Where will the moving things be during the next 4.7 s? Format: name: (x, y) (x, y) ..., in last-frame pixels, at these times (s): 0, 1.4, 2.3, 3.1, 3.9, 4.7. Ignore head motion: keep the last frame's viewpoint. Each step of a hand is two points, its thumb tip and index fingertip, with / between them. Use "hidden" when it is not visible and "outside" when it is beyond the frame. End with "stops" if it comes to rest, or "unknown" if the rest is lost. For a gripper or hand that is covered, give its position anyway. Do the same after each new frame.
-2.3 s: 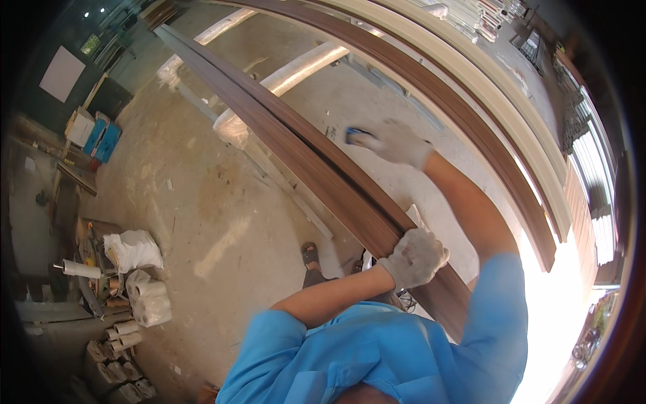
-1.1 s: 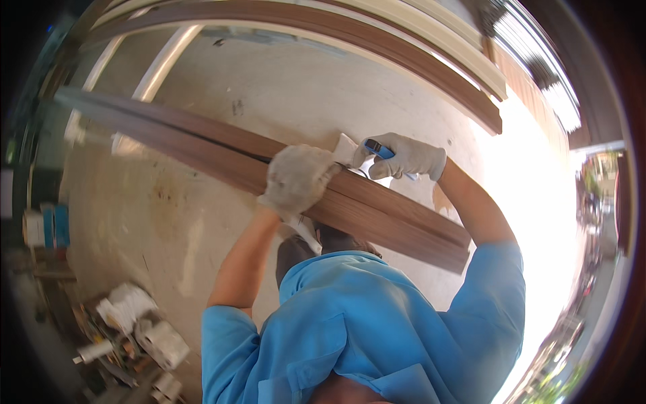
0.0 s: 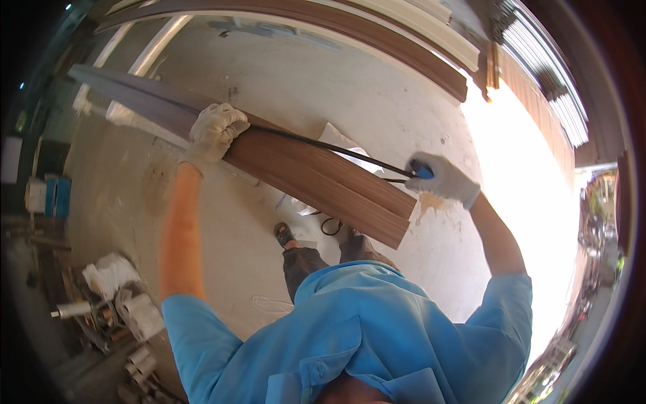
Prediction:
blue utility knife: (422, 171) (425, 227) (195, 78) (361, 125) (433, 168) (412, 211)
black rubber seal strip: (283, 132) (332, 174) (221, 118) (305, 159) (314, 170) (313, 170)
left hand: (243, 123)/(240, 116) (401, 225)/(395, 204) (368, 226)/(401, 226) (355, 226)/(387, 220) (339, 221)/(345, 203) (388, 251)/(393, 206)
right hand: (402, 189)/(402, 171) (407, 234)/(405, 231) (192, 83)/(197, 74) (320, 160)/(318, 147) (393, 202)/(388, 188) (401, 225)/(401, 215)

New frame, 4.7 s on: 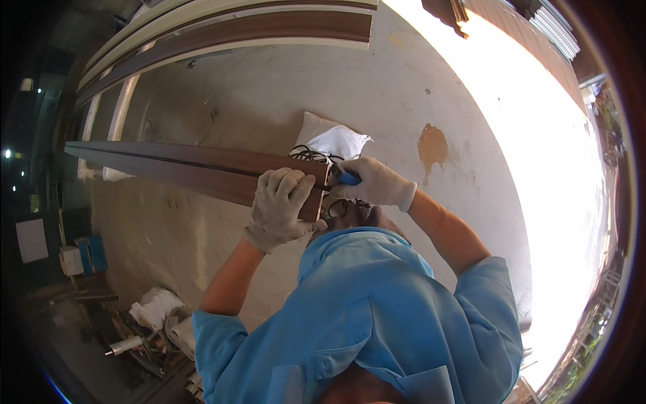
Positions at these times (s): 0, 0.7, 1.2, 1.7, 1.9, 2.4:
blue utility knife: (346, 177) (350, 187) (357, 179) (392, 192) (398, 218) (392, 200)
black rubber seal strip: (237, 171) (213, 168) (199, 166) (201, 167) (201, 167) (249, 168)
left hand: (329, 225)/(312, 179) (325, 221)/(327, 185) (319, 215)/(321, 180) (384, 215)/(376, 206) (380, 229)/(373, 219) (355, 199)/(354, 186)
right hand: (334, 195)/(338, 185) (335, 204)/(341, 197) (349, 187)/(349, 174) (408, 190)/(400, 172) (413, 228)/(398, 213) (408, 210)/(410, 197)

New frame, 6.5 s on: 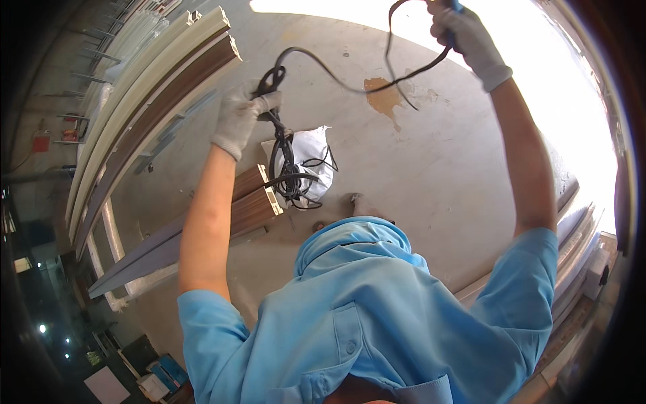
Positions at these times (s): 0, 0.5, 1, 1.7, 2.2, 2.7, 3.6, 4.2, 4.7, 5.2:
blue utility knife: (453, 15) (319, 118) (293, 141) (325, 139) (286, 111) (340, 91) (349, 91) (327, 109) (388, 110) (416, 63)
black rubber seal strip: (288, 66) (252, 117) (246, 129) (267, 130) (282, 113) (299, 104) (325, 108) (312, 118) (351, 148) (340, 98)
left hand: (282, 94)/(279, 93) (241, 97)/(241, 100) (222, 108)/(223, 110) (252, 128)/(254, 124) (276, 124)/(277, 121) (298, 109)/(295, 108) (325, 127)/(326, 120) (318, 126)/(317, 117) (284, 125)/(286, 106) outside/(314, 16)
right hand: (430, 2)/(431, 14) (313, 136)/(313, 134) (287, 163)/(284, 157) (319, 158)/(318, 156) (279, 137)/(280, 129) (323, 107)/(321, 107) (331, 95)/(330, 100) (317, 135)/(316, 127) (371, 139)/(364, 139) (390, 75)/(384, 72)

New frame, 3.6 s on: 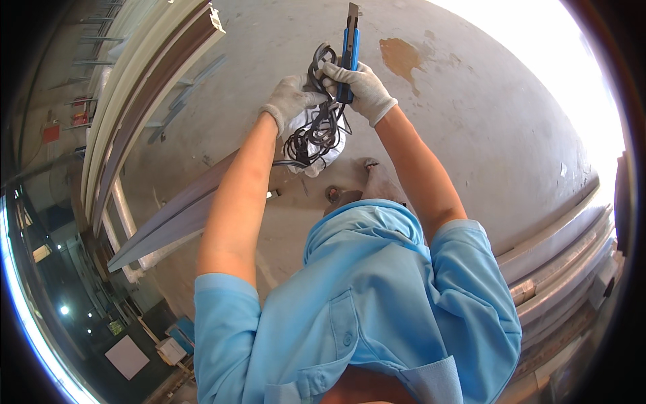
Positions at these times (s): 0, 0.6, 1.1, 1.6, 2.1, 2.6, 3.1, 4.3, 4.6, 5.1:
blue utility knife: (349, 56) (326, 76) (392, 80) (425, 25) outside hidden hidden (129, 166) (111, 161) (125, 171)
black rubber seal strip: (323, 76) (308, 88) (346, 128) (304, 77) (328, 55) (278, 130) (360, 92) (131, 203) (129, 186) (138, 145)
left hand: (324, 96)/(325, 88) (316, 95)/(316, 85) (280, 95)/(282, 74) outside (290, 76)/(347, 77) unknown
right hand: (328, 62)/(327, 66) (315, 106)/(315, 96) (370, 115)/(363, 114) (391, 40)/(386, 35) unknown

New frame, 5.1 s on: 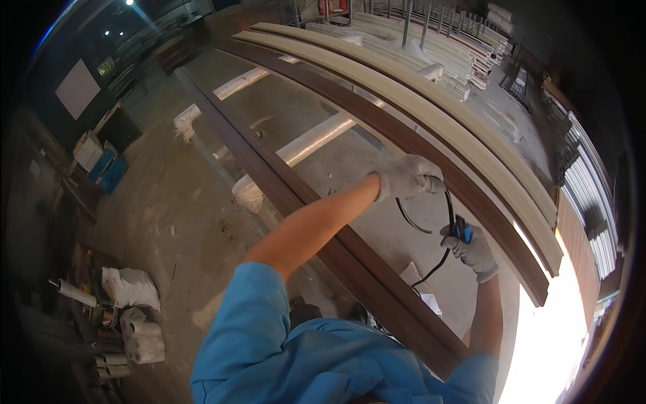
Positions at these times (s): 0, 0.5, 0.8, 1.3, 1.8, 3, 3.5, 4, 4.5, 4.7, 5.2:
blue utility knife: (462, 231) (397, 184) (358, 175) (436, 145) (417, 171) (385, 226) (348, 209) (333, 134) (307, 103) (305, 54) (219, 75)
long brown wood-grain profile: (404, 136) (404, 136) (404, 136) (376, 133) (349, 132) (298, 154) (293, 165) (299, 204) (305, 174) stops
black rubber seal strip: (449, 207) (355, 98) (319, 141) (308, 139) (308, 139) (308, 139) (308, 139) (308, 139) (299, 120) (299, 81) (193, 95)
left hand: (439, 181)/(439, 180) (274, 57)/(279, 54) (283, 113)/(283, 105) (305, 109)/(308, 114) (293, 86)/(301, 90) (223, 119)/(229, 119) (219, 120)/(227, 129) (218, 128)/(211, 140) (264, 117)/(270, 106) (257, 110)/(266, 113) (148, 96)/(151, 96)
right hand: (444, 241)/(445, 236) (381, 191)/(385, 191) (348, 179)/(358, 174) (428, 148)/(432, 149) (408, 175)/(417, 182) (364, 229)/(374, 218) (344, 210)/(352, 211) (320, 139)/(333, 135) (296, 114)/(299, 113) (292, 59)/(299, 56) (214, 81)/(218, 78)

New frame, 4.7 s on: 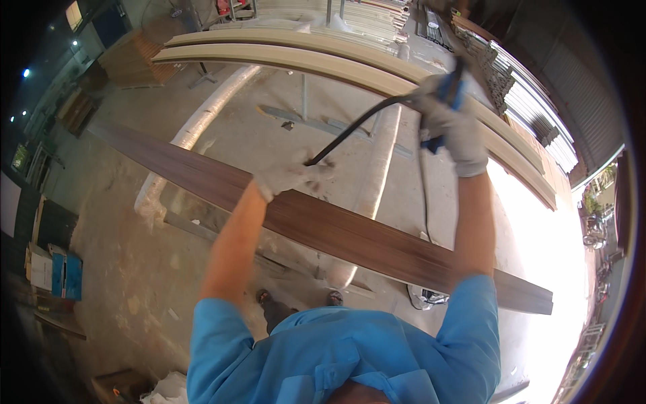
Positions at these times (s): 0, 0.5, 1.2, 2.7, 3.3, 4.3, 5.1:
blue utility knife: (448, 101) (276, 129) (155, 78) (121, 107) (104, 119) (101, 120) (97, 112)
black rubber seal strip: (368, 114) (173, 171) (120, 141) (112, 126) (103, 125) (99, 126) (91, 121)
left hand: (329, 170)/(329, 166) (87, 197)/(91, 193) (86, 186)/(91, 187) (100, 122)/(102, 121) (96, 120)/(102, 119) (98, 123)/(101, 124) (92, 121)/(96, 122)
right hand: (423, 101)/(422, 95) (253, 142)/(256, 133) (150, 92)/(153, 88) (120, 114)/(122, 112) (101, 124)/(105, 123) (98, 124)/(102, 123) (93, 115)/(97, 108)

